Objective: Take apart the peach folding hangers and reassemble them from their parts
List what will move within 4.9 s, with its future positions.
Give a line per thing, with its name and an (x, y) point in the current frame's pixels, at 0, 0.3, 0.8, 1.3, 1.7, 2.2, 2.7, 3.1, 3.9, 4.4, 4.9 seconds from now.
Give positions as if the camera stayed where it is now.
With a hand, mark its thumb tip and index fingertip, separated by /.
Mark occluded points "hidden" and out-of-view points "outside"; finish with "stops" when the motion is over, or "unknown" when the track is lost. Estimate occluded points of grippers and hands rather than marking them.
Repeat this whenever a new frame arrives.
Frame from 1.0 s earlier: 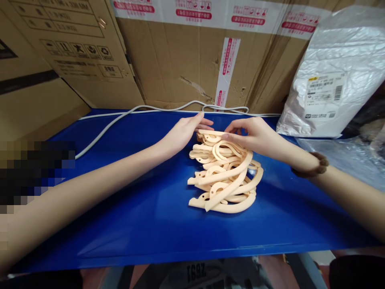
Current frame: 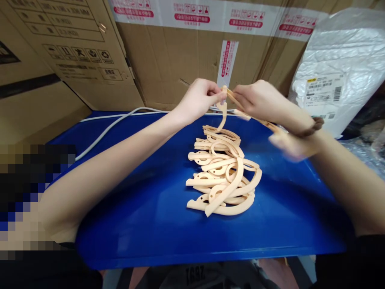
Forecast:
peach folding hanger: (262, 121) (281, 102) (263, 111) (203, 89) (211, 96) (203, 101) (200, 114) (218, 98) (247, 107) (247, 95) (240, 77)
peach hanger arm: hidden hidden hidden hidden hidden (240, 109) (241, 123) stops
peach hanger hook: hidden hidden hidden hidden hidden hidden hidden hidden (215, 102) (210, 122) (210, 121)
left hand: (227, 91)/(224, 99) (194, 106)/(189, 113) (217, 84)/(220, 111) (215, 97)/(214, 94) (222, 108)/(228, 101) (213, 98)/(209, 107) (216, 100)/(205, 111) (208, 87)/(213, 97) (214, 96)/(212, 110) (216, 111)/(209, 112) (220, 90)/(228, 91)
right hand: (234, 99)/(241, 107) (248, 79)/(242, 91) (259, 73)/(256, 80) (223, 105)/(228, 87) (232, 95)/(227, 87) (239, 108)/(240, 110) (236, 117)/(239, 116) (218, 94)/(218, 100) (236, 91)/(233, 101) (249, 79)/(247, 78) (256, 76)/(258, 69)

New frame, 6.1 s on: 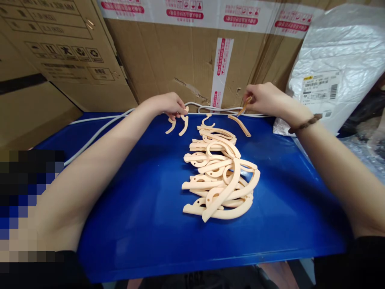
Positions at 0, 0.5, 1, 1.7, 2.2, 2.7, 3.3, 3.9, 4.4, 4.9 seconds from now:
peach folding hanger: (245, 105) (248, 125) (248, 124) (247, 123) (243, 125) hidden hidden hidden hidden hidden
peach folding hanger: (231, 177) (231, 177) (231, 177) (231, 177) (231, 177) (231, 169) (252, 145) (242, 116) (263, 116) (276, 103)
peach hanger end piece: (185, 122) (179, 126) (176, 126) stops
left hand: (186, 114)/(186, 115) (183, 123)/(171, 119) (178, 122)/(176, 122) (191, 121)/(179, 121) (189, 124)/(179, 121) (204, 123)/(206, 123) (204, 127)/(205, 131) (217, 83)/(221, 94) (216, 85)/(208, 97) (196, 122)/(182, 122)
right hand: (247, 106)/(244, 101) (245, 130)/(244, 127) (244, 126)/(240, 118) (241, 122)/(239, 120) (234, 127)/(236, 123) (211, 142)/(219, 140) (226, 122)/(223, 124) (233, 87)/(232, 88) (234, 92)/(233, 103) (250, 76)/(235, 80)

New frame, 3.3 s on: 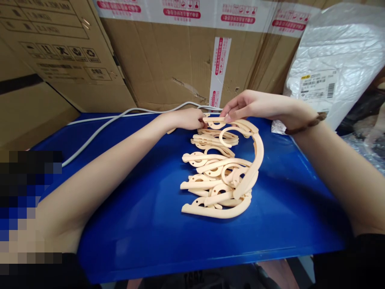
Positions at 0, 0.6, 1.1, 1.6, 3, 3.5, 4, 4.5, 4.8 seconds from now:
peach folding hanger: (250, 144) (239, 116) (261, 115) (273, 102) (203, 104) (199, 108) (202, 111) (224, 100) (242, 106)
peach hanger arm: hidden hidden hidden hidden (239, 116) (246, 124) (240, 123) stops
left hand: (202, 127)/(204, 131) (214, 83)/(218, 94) (214, 84)/(205, 97) (194, 122)/(180, 122) (210, 117)/(213, 113) (213, 90)/(209, 106) (220, 95)/(212, 106) (211, 81)/(211, 95) (214, 86)/(207, 101)
right hand: (224, 122)/(221, 123) (230, 87)/(230, 88) (232, 91)/(231, 103) (247, 76)/(233, 80) (232, 112)/(233, 113) (233, 115)/(241, 118) (230, 122)/(240, 120) (217, 87)/(222, 105) (227, 93)/(226, 96)

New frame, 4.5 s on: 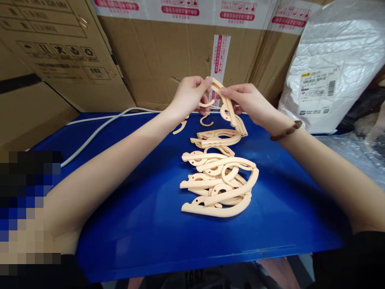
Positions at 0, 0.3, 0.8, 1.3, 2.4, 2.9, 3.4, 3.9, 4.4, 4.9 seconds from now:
peach folding hanger: (224, 98) (242, 105) (253, 110) (248, 109) (227, 103) (250, 102) (247, 113) (244, 124) hidden hidden
peach folding hanger: (219, 138) (219, 138) (219, 138) (219, 138) (219, 138) (219, 138) (219, 138) (219, 138) (219, 138) (226, 123)
peach hanger hook: hidden hidden (208, 111) (211, 121) stops
left hand: (211, 79)/(211, 93) (214, 84)/(207, 99) (207, 106)/(205, 113) (207, 116)/(207, 113) (215, 86)/(214, 103) (190, 115)/(187, 112) (187, 125)/(189, 116) (190, 120)/(188, 112) (205, 122)/(203, 129) (210, 106)/(209, 103)
right hand: (217, 85)/(222, 103) (227, 91)/(226, 95) (238, 83)/(230, 92) (236, 82)/(227, 90) (226, 96)/(226, 107) (249, 105)/(249, 104) unknown

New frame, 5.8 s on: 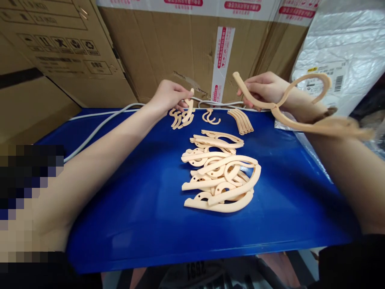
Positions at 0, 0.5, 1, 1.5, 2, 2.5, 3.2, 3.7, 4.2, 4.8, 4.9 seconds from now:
peach folding hanger: (280, 108) (271, 102) (230, 72) (207, 84) (207, 90) (196, 90) (195, 91) (196, 87) (208, 92) (245, 108) (248, 113)
peach hanger end piece: (188, 108) (186, 118) (187, 119) hidden hidden hidden hidden hidden hidden hidden hidden
peach hanger arm: hidden hidden hidden hidden hidden (246, 102) (252, 120) stops
left hand: (195, 95)/(191, 100) (187, 108)/(179, 112) (206, 73)/(214, 87) (217, 92)/(218, 92) (214, 82)/(211, 92) (209, 80)/(204, 82) (209, 79)/(202, 82) (207, 74)/(205, 83) unknown
right hand: (244, 87)/(239, 99) (248, 77)/(239, 80) (265, 61)/(272, 57) (232, 89)/(232, 77) (237, 84)/(235, 81) (240, 98)/(235, 106) (244, 113)/(248, 115) (233, 118)/(244, 111) (228, 81)/(218, 77) (230, 80)/(230, 97) (229, 86)/(231, 101)

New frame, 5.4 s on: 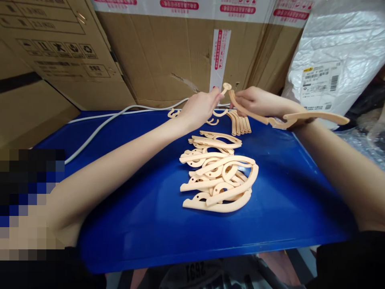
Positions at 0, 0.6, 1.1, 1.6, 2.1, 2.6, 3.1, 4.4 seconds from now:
peach folding hanger: (274, 121) (264, 100) (218, 98) (243, 101) (253, 117) (248, 122) hidden hidden
peach folding hanger: (218, 140) (218, 140) (218, 140) (218, 140) (218, 140) (218, 141) (234, 126) (269, 114)
peach hanger hook: (223, 95) (211, 119) stops
peach hanger end piece: hidden hidden hidden (200, 106) (185, 119) (184, 121) stops
left hand: (220, 97)/(216, 105) (221, 101)/(214, 112) (206, 103)/(209, 104) (204, 94)/(207, 106) (188, 111)/(182, 106) (206, 140)/(203, 138) (212, 105)/(214, 108) (198, 112)/(191, 118)
right hand: (234, 101)/(233, 110) (261, 66)/(250, 70) (231, 97)/(230, 95) (238, 92)/(236, 104) (257, 123)/(254, 121) (256, 124)/(248, 125) (221, 110)/(222, 108) (234, 97)/(234, 105)

